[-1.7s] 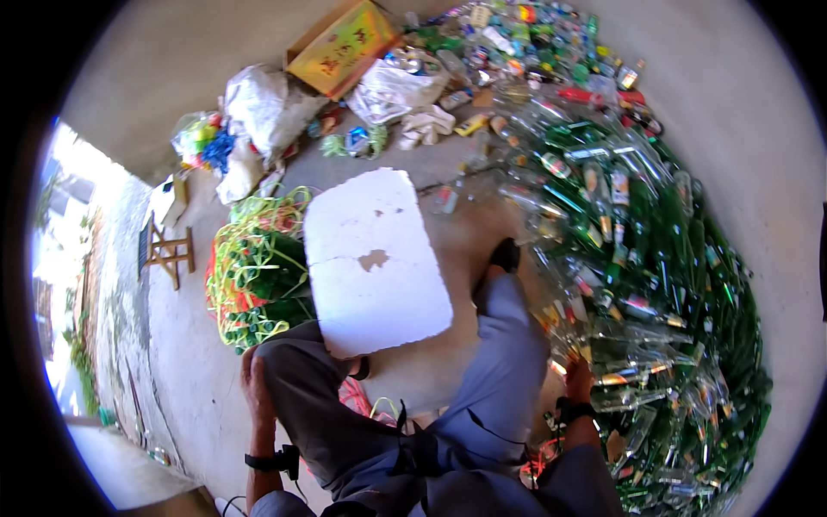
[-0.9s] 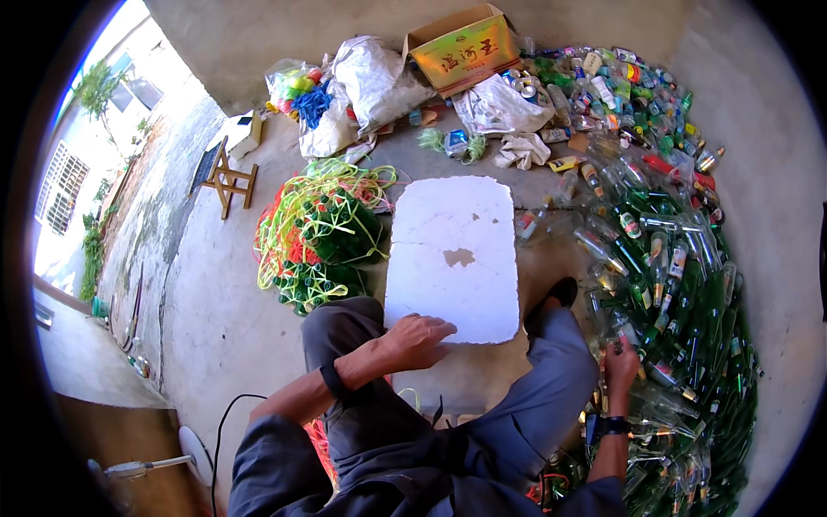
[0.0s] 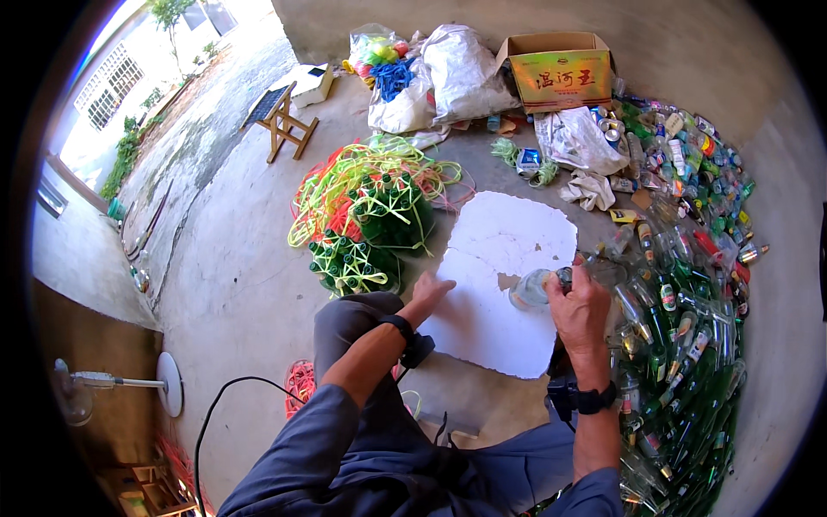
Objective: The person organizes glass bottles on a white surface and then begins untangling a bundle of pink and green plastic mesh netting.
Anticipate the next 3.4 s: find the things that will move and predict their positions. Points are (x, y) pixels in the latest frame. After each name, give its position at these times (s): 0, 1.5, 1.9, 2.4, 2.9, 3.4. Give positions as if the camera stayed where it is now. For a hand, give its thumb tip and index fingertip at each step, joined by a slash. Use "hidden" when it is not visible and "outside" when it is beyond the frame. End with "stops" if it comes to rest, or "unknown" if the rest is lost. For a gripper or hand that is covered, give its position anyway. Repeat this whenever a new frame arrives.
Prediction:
white foam board: (501, 282) (517, 306) (542, 326) stops
clear glass bottle with orange labels: (538, 288) (539, 302) (566, 339) (556, 336) (553, 324) (564, 329)
left hand: (451, 283)/(437, 273) (473, 287)/(475, 293) (506, 310)/(504, 309) (498, 302)/(493, 299) (553, 310)/(553, 288) (568, 337)/(567, 317)
right hand: (553, 278)/(568, 282) (519, 318)/(547, 304) (546, 351)/(572, 335) (540, 347)/(566, 335) (540, 340)/(562, 335) (539, 338)/(560, 324)

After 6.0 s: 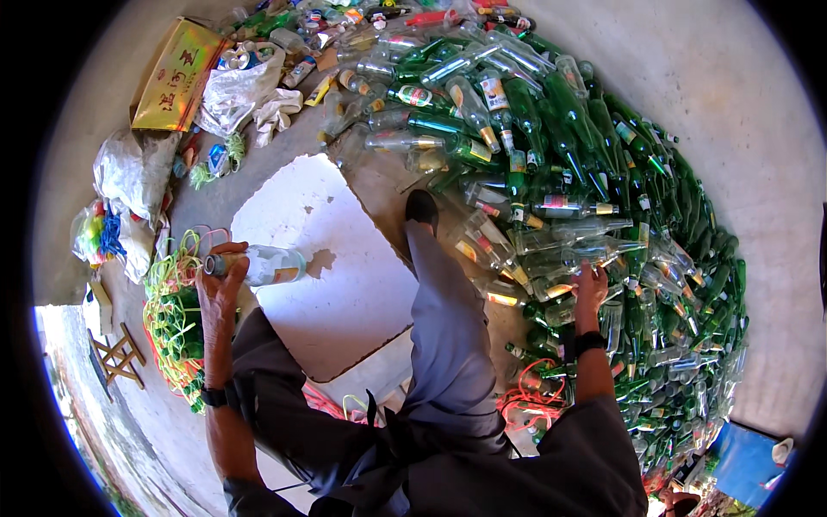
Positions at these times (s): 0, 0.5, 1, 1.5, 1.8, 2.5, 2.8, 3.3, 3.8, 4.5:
clear unlabelled glass bottle: (558, 262) (561, 261) (562, 262) (441, 210) (311, 216) (272, 234) stops
left hand: (242, 262)/(240, 249) (245, 259)/(246, 247) (250, 259)/(247, 248) (263, 262)/(252, 249) (254, 257)/(245, 248) (251, 252)/(239, 243) (248, 256)/(233, 241) (231, 251)/(189, 223) (177, 281)/(175, 263) (216, 298)/(214, 284)
right hand: (584, 263)/(590, 264) (587, 252)/(581, 264) (588, 246)/(583, 262) (460, 192)/(471, 194) (303, 200)/(323, 192) (271, 243)/(276, 216) (310, 247)/(308, 219) (502, 278)/(502, 284) (519, 304)/(526, 289) (529, 292)/(536, 289)

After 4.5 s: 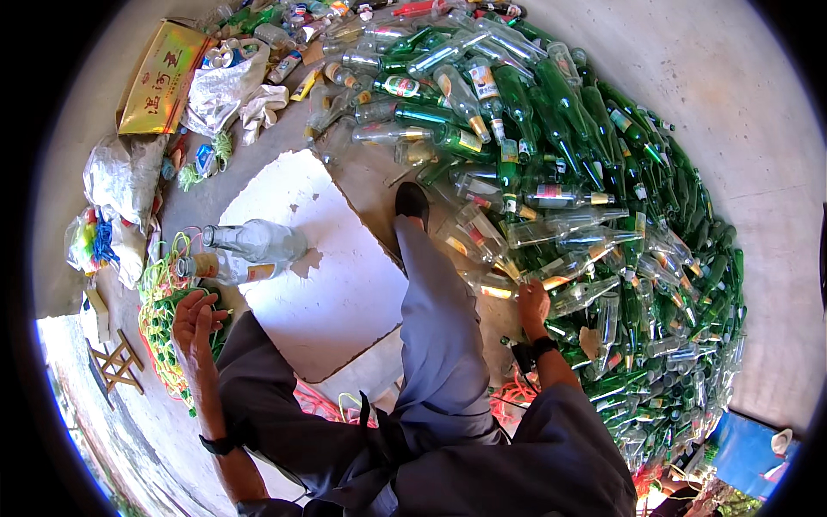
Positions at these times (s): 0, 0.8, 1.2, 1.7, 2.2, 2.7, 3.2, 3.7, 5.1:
clear glass bottle with orange labels: (234, 266) (234, 266) (234, 266) (234, 266) (234, 266) (234, 266) (248, 248) (245, 249) (227, 257)
clear glass bottle with dark spot: (581, 296) (572, 298) (564, 297) (441, 226) (280, 231) (274, 237) (311, 209) (306, 203) (292, 199)
left hand: (202, 305)/(201, 291) (225, 306)/(232, 300) (235, 309)/(240, 304) (240, 305)/(242, 300) (253, 306)/(256, 303) (252, 296)/(246, 282) (279, 268)/(257, 251) (278, 261)/(256, 244) (267, 263)/(262, 257)
right hand: (523, 284)/(530, 280) (603, 277)/(605, 290) (585, 274)/(596, 278) (480, 185)/(502, 190) (291, 185)/(314, 173) (289, 212)/(300, 187) (335, 237)/(335, 208) (331, 232)/(328, 202) (317, 223)/(318, 199)

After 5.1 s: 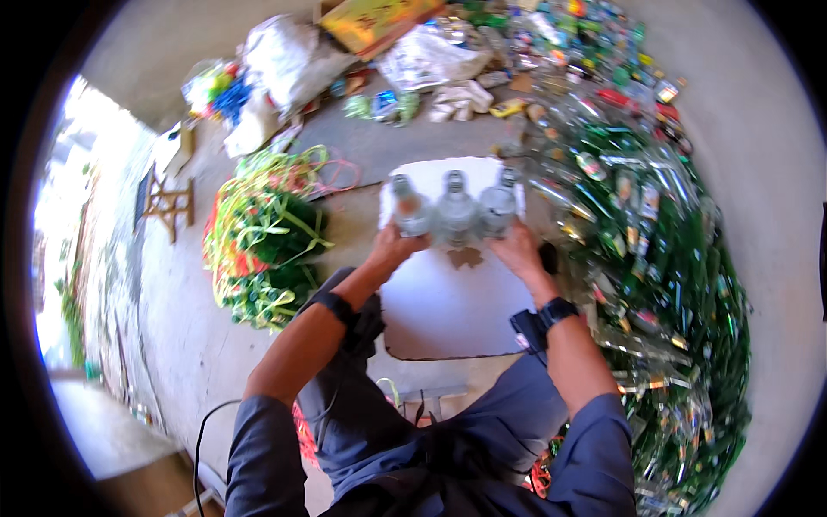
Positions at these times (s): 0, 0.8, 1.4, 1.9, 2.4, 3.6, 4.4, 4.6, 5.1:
clear glass bottle with orange labels: (634, 380) (634, 380) (620, 378) (620, 381) (612, 385) (583, 287) (412, 264) stops
left hand: (427, 237)/(421, 228) (379, 227)/(375, 218) (550, 340)/(546, 334) (541, 333)/(538, 335) (542, 332)/(542, 337) (449, 330)/(451, 332) (435, 302)/(424, 289) (434, 295)/(414, 278) (433, 288)/(408, 262)
right hand: (488, 234)/(497, 215) (587, 296)/(579, 292) (638, 376)/(637, 384) (644, 374)/(641, 379) (639, 386)/(634, 393) (601, 283)/(611, 265) (415, 254)/(442, 244) (411, 248)/(443, 237) (407, 256)/(420, 245)

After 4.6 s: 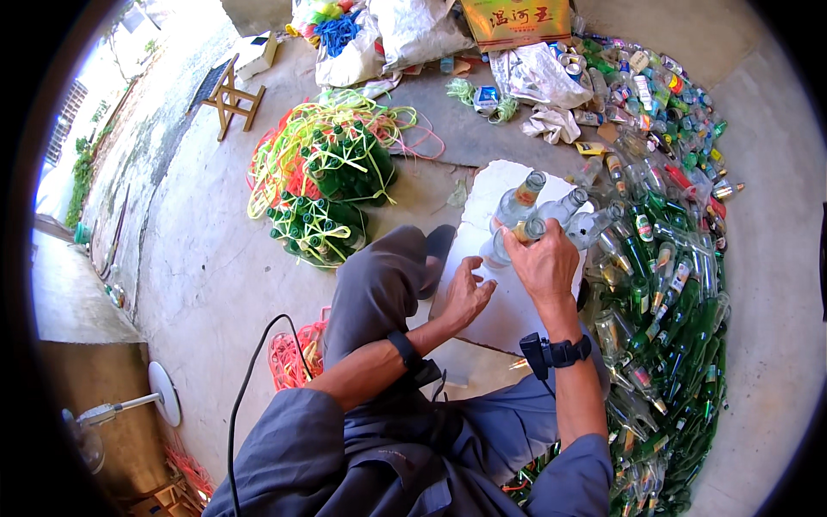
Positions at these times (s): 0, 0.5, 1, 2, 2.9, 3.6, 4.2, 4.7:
clear glass bottle with yellow labels: hidden hidden hidden hidden hidden (609, 373) (620, 302) (557, 269)
left hand: (494, 283)/(479, 261) (497, 277)/(481, 245) (485, 275)/(475, 241) (447, 239)/(442, 221) (475, 248)/(467, 232) (480, 257)/(473, 239) (489, 267)/(481, 250) (490, 269)/(481, 250)
right hand: (509, 233)/(539, 235) (504, 238)/(518, 234) (533, 260)/(548, 248) (523, 377)/(521, 384) (532, 388)/(528, 393) (609, 380)/(607, 385) (646, 326)/(652, 326) (576, 269)/(591, 268)

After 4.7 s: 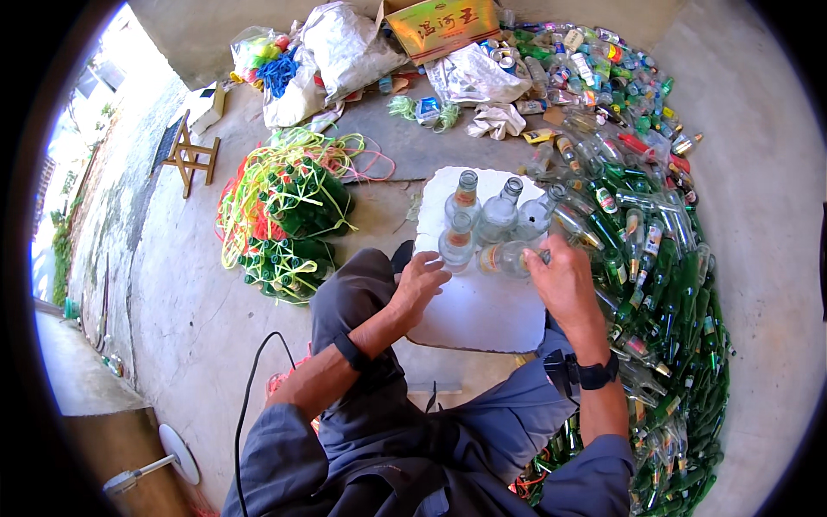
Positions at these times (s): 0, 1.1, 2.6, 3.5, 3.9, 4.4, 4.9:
clear glass bottle with yellow labels: (513, 260) (500, 246) (498, 245) stops
left hand: (449, 273)/(439, 257) (448, 277)/(439, 256) (453, 277)/(441, 259) (388, 247)/(394, 236) (315, 255)/(318, 251) (321, 254)/(324, 255) (342, 258)/(344, 261)
right hand: (529, 255)/(545, 251) (504, 246)/(514, 230) (507, 243)/(512, 220) (559, 389)/(565, 386) (529, 408)/(539, 402) (518, 386)/(527, 376) (513, 390)/(519, 382)

